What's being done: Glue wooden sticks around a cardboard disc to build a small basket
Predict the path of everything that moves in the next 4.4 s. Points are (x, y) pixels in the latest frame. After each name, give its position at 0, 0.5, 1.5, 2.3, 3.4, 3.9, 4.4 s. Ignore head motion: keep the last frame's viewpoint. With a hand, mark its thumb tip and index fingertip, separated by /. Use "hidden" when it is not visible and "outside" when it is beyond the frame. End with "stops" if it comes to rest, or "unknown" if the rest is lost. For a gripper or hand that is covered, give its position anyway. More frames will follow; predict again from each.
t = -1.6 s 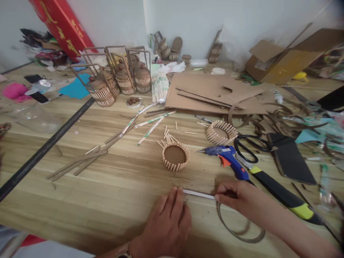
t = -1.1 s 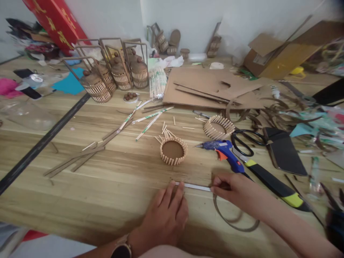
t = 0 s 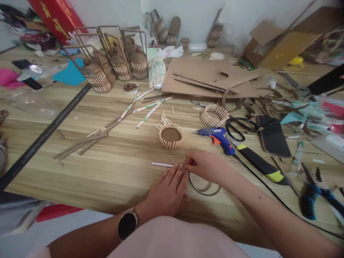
thin roll of double-sided tape: (205, 181) (225, 185) (251, 191) (257, 193) (258, 191) (260, 191) (229, 185)
cardboard strip with white tape: (173, 166) (182, 168) (188, 169) (189, 169) (189, 169) (188, 169) (161, 173)
left hand: (188, 195)/(186, 174) (188, 196)/(186, 176) (187, 195)/(186, 176) (187, 196)/(186, 176) (186, 195)/(185, 176) (181, 185)/(182, 172) (210, 175)/(208, 173)
right hand: (188, 165)/(192, 170) (205, 168)/(216, 177) (227, 172)/(230, 178) (234, 172)/(234, 179) (235, 171)/(237, 178) (236, 170)/(238, 177) (218, 170)/(220, 176)

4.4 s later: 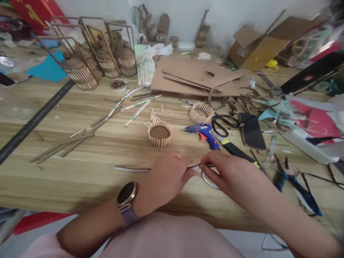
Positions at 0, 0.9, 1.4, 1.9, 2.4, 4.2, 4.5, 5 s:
thin roll of double-sided tape: (213, 177) (205, 162) (207, 154) (200, 158) stops
cardboard strip with white tape: (149, 170) (147, 164) (130, 160) (144, 159) (182, 137) (164, 131) (157, 129) (160, 130)
black scissors: (228, 125) (228, 125) (228, 125) (228, 125) (228, 125) (232, 150) (186, 161) (184, 163)
left hand: (195, 169)/(194, 167) (187, 166)/(188, 173) (175, 144)/(180, 150) (183, 168)/(195, 149) (182, 170)/(199, 156) (172, 150)/(168, 129) (166, 146)/(159, 125) (169, 150)/(164, 127)
right hand: (203, 164)/(205, 170) (203, 169)/(195, 161) (204, 170)/(197, 167) (190, 169)/(187, 174) (205, 166)/(207, 172) (214, 149)/(217, 138) (169, 172)/(177, 157) (178, 180)/(173, 163)

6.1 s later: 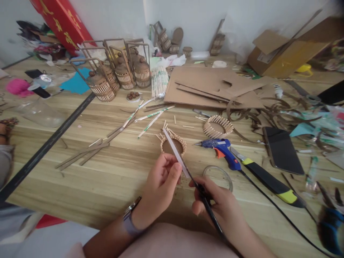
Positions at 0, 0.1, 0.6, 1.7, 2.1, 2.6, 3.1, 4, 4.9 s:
cardboard strip with white tape: (177, 153) (177, 154) (177, 155) (180, 156) (177, 154) (179, 152) (180, 152) (172, 152) (168, 149)
black scissors: (199, 189) (199, 189) (200, 192) (205, 194) (202, 192) (203, 193) (204, 194) (203, 193) (202, 196)
left hand: (181, 162)/(179, 167) (182, 161)/(179, 169) (182, 162)/(181, 170) (192, 170)/(187, 178) (188, 167)/(182, 176) (190, 169)/(185, 179) (194, 172)/(189, 179) (186, 168)/(182, 176) (179, 163)/(179, 168)
right hand: (190, 204)/(190, 188) (190, 205)/(189, 188) (187, 202)/(188, 189) (187, 204)/(191, 192) (184, 208)/(192, 190) (185, 205)/(192, 193) (187, 204)/(193, 191) (185, 209)/(193, 191) (183, 206)/(191, 191)

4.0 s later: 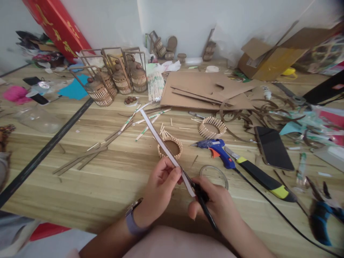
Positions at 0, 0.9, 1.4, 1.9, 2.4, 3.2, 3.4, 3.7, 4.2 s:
left hand: (181, 167)/(178, 175) (175, 163)/(175, 168) (179, 165)/(178, 173) (183, 168)/(181, 176) (186, 168)/(182, 176) (182, 167)/(180, 170) (185, 168)/(181, 171) (186, 168)/(182, 172) (187, 170)/(184, 175)
right hand: (181, 207)/(190, 190) (179, 204)/(188, 190) (180, 202)/(189, 187) (180, 201)/(190, 188) (182, 201)/(190, 185) (183, 201)/(191, 185) (184, 201)/(192, 185) (185, 201)/(192, 187) (184, 198)/(193, 184)

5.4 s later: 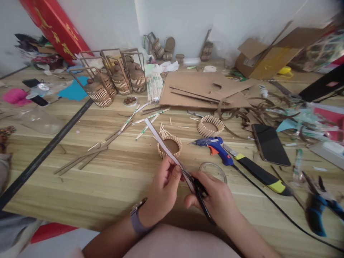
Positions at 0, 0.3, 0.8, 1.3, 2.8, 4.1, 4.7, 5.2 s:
cardboard strip with white tape: (172, 157) (174, 159) (179, 162) (180, 165) (185, 173) (187, 177) (186, 181) (188, 182)
left hand: (182, 163)/(183, 168) (184, 164)/(184, 168) (191, 168)/(190, 172) (179, 162)/(178, 167) (184, 167)/(183, 173) (184, 166)/(183, 170) (177, 161)/(176, 165) (179, 162)/(179, 167)
right hand: (180, 198)/(188, 183) (181, 196)/(189, 185) (183, 196)/(189, 184) (181, 195)/(190, 185) (181, 195)/(188, 187) (180, 195)/(188, 187) (178, 197)/(188, 187) (179, 193)/(187, 189)

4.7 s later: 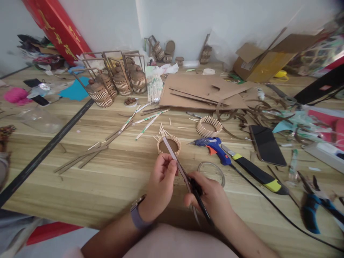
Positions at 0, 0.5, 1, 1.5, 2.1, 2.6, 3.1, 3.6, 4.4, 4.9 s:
cardboard strip with white tape: (185, 179) (187, 180) (189, 182) (189, 186) (189, 186) (190, 186) (189, 189) (188, 191) (191, 201) (198, 198)
black scissors: (195, 188) (195, 187) (196, 188) (194, 187) (195, 187) (196, 187) (193, 186) (194, 184) (194, 186) (215, 173)
left hand: (176, 159)/(175, 163) (178, 161)/(179, 165) (181, 163)/(181, 167) (179, 161)/(180, 168) (183, 163)/(184, 169) (185, 164)/(184, 170) (178, 158)/(177, 165) (182, 160)/(180, 166) stops
right hand: (177, 194)/(186, 185) (178, 191)/(186, 188) (179, 190)/(186, 186) (176, 192)/(186, 184) (178, 189)/(186, 183) (179, 187)/(187, 184) (177, 189)/(186, 186) (177, 186)/(186, 184) (177, 188)/(185, 182) (199, 171)/(205, 171)

